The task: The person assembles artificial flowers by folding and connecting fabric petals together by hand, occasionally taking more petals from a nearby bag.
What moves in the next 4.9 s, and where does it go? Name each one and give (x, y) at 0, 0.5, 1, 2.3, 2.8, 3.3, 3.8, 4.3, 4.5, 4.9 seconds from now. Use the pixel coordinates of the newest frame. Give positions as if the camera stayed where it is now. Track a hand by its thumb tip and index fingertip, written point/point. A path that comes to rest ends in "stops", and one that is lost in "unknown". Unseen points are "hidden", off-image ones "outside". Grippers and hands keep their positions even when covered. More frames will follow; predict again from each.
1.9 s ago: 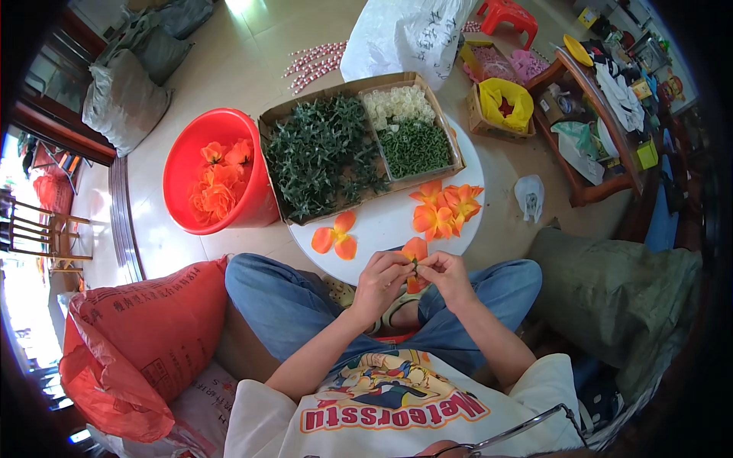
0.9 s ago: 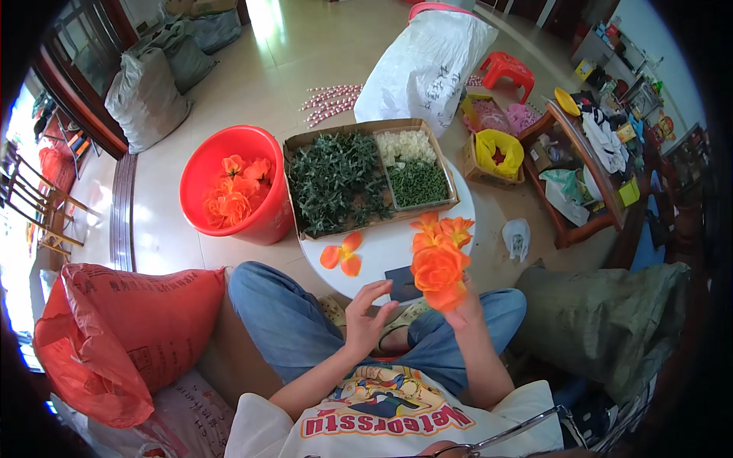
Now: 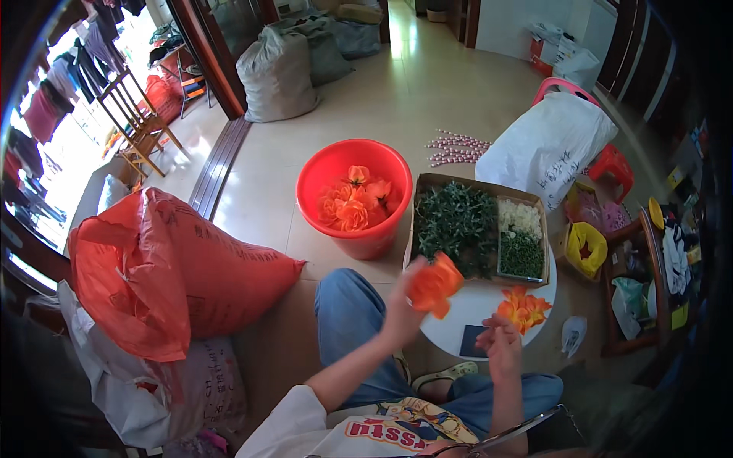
orange fabric rose: (434, 285) (347, 212) (362, 214) stops
short green plastic stem: hidden hidden (535, 272) (500, 346) (496, 347) (498, 349) (497, 351) stops
left hand: (440, 298)/(423, 262) (340, 223)/(312, 194) (426, 321)/(430, 294) (429, 322)/(435, 303) (427, 322)/(434, 303) (427, 321)/(433, 302) (427, 320)/(433, 302) (437, 323)/(443, 308) (473, 323)/(480, 314) (513, 306)/(515, 302)
right hand: (499, 327)/(493, 317) (541, 314)/(542, 308) (534, 275)/(537, 271) (494, 349)/(497, 344) (491, 349)/(494, 344) stops

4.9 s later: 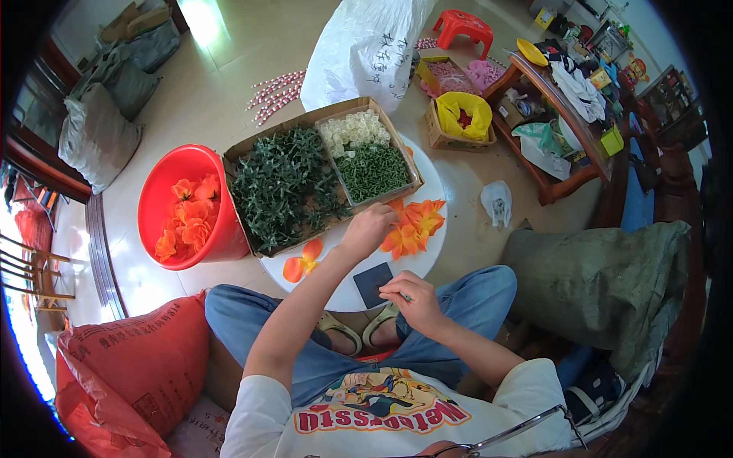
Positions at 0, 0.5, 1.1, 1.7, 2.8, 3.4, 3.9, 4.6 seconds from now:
small orange-yellow petal piece: hidden (424, 216) (420, 215) (406, 206) (394, 292) (388, 287) (391, 285) (386, 281)
left hand: (395, 228)/(395, 222) (418, 233)/(422, 224) (411, 220)/(413, 213) (399, 203)/(406, 209) (382, 310)/(395, 305) (380, 291)/(380, 288) (382, 288)/(382, 290) (318, 273)/(313, 269)
right hand: (385, 295)/(387, 290) (384, 295)/(389, 289) (382, 297)/(388, 289) (381, 296)/(387, 290) (409, 295)/(403, 294) (397, 287)/(392, 286) (402, 280)/(398, 281) (355, 152)/(353, 149)

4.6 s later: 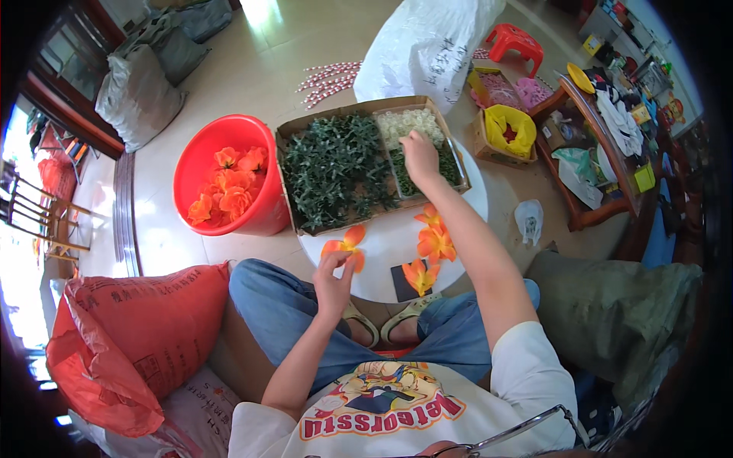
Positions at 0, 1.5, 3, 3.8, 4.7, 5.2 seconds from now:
short green plastic stem: hidden (417, 179) (440, 294) hidden hidden hidden
three-lobed orange petal piece: (346, 247) (346, 247) (346, 247) (373, 262) (369, 282) (378, 292)
left hand: (354, 260)/(350, 255) (408, 178)/(410, 176) (339, 260)/(339, 255) (363, 269)/(369, 265) (358, 285)/(364, 286) (364, 292)/(379, 282)
right hand: (405, 147)/(403, 145) (416, 184)/(418, 175) (425, 291)/(427, 282) (424, 292)/(432, 275) (417, 285)/(424, 273) (423, 303)/(445, 277)

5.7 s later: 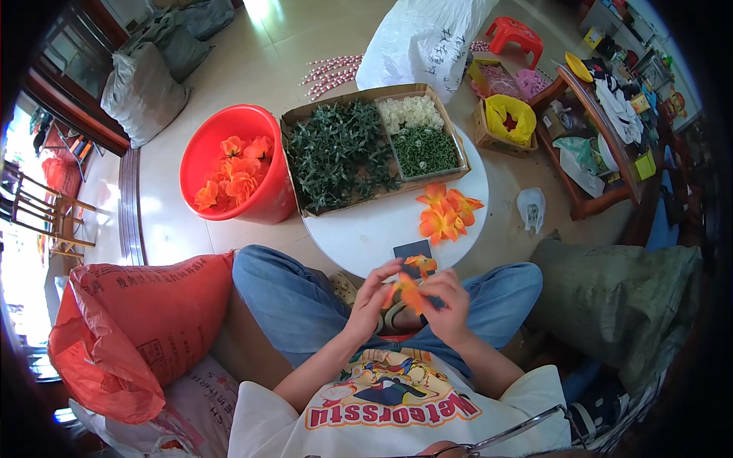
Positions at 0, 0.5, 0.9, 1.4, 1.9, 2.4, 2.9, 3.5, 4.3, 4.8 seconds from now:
three-lobed orange petal piece: (404, 292) (419, 297) (435, 270) (432, 253) (423, 263) (412, 268) stops
left hand: (387, 282)/(399, 275) (412, 301)/(421, 292) (421, 276)/(419, 262) (419, 260)/(416, 248) (408, 256)/(405, 238) (217, 306)/(209, 298) (101, 369)/(96, 364) (112, 360)/(114, 363) (113, 357)/(111, 361) (110, 365)/(111, 361)
right hand: (416, 297)/(420, 288) (428, 308)/(431, 303) (434, 280)/(434, 266) (435, 259)/(432, 254) (449, 254)/(444, 254) (422, 261)/(423, 255) (439, 254)/(439, 250) (440, 250)/(441, 248) (441, 246)/(441, 244) (448, 241)/(446, 238)

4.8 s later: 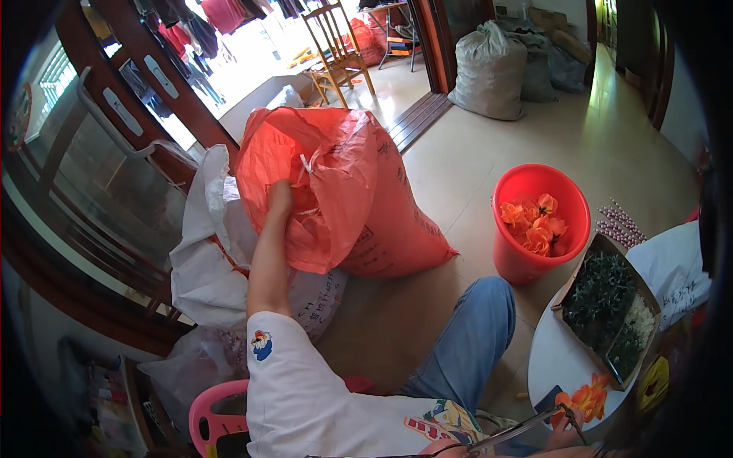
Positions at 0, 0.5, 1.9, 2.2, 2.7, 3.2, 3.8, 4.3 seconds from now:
large orange-yellow petal piece: hidden hidden (260, 146) (331, 191) (549, 379) (585, 392) (597, 407) (600, 389)
large orange-yellow petal piece: hidden hidden hidden hidden (508, 392) (551, 344) (528, 302) (274, 173)
left hand: (290, 183)/(292, 183) (292, 189)/(295, 192) (256, 153)/(263, 158) (321, 189)/(331, 189) (539, 390)/(539, 388) (539, 354)/(545, 349) (519, 308)/(521, 301) (270, 177)/(256, 171)
right hand: (569, 415)/(570, 412) (568, 415)/(570, 413) (568, 410)/(571, 406) (582, 411)/(596, 403) (549, 386)/(561, 375) (595, 386)/(596, 385) (601, 410)/(604, 405) (612, 392)/(609, 391)

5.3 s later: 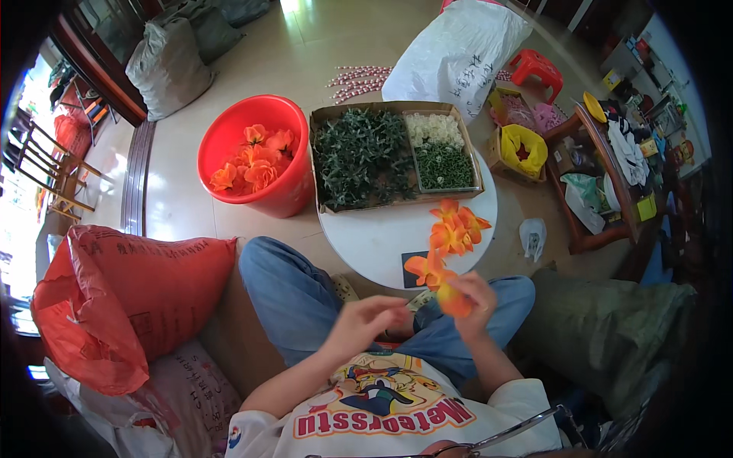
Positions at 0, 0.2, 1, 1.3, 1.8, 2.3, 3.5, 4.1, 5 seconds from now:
large orange-yellow petal piece: (451, 298) (419, 311) (422, 307) (432, 270) (436, 266) (435, 267) (426, 269) stops
left hand: (390, 311)/(398, 303) (414, 311)/(419, 312) (417, 320)/(417, 314) (422, 275)/(422, 272) (427, 265)/(425, 264) (425, 266)/(423, 259) (412, 280)/(410, 271) (81, 352)/(79, 350) (72, 324)/(73, 316)
right hand: (448, 292)/(450, 283) (426, 327)/(423, 316) (429, 318)/(430, 291) (442, 275)/(452, 256) (443, 271)/(452, 257) (440, 271)/(444, 260) (445, 271)/(453, 262) (444, 260)/(445, 255) (444, 263)/(447, 253)

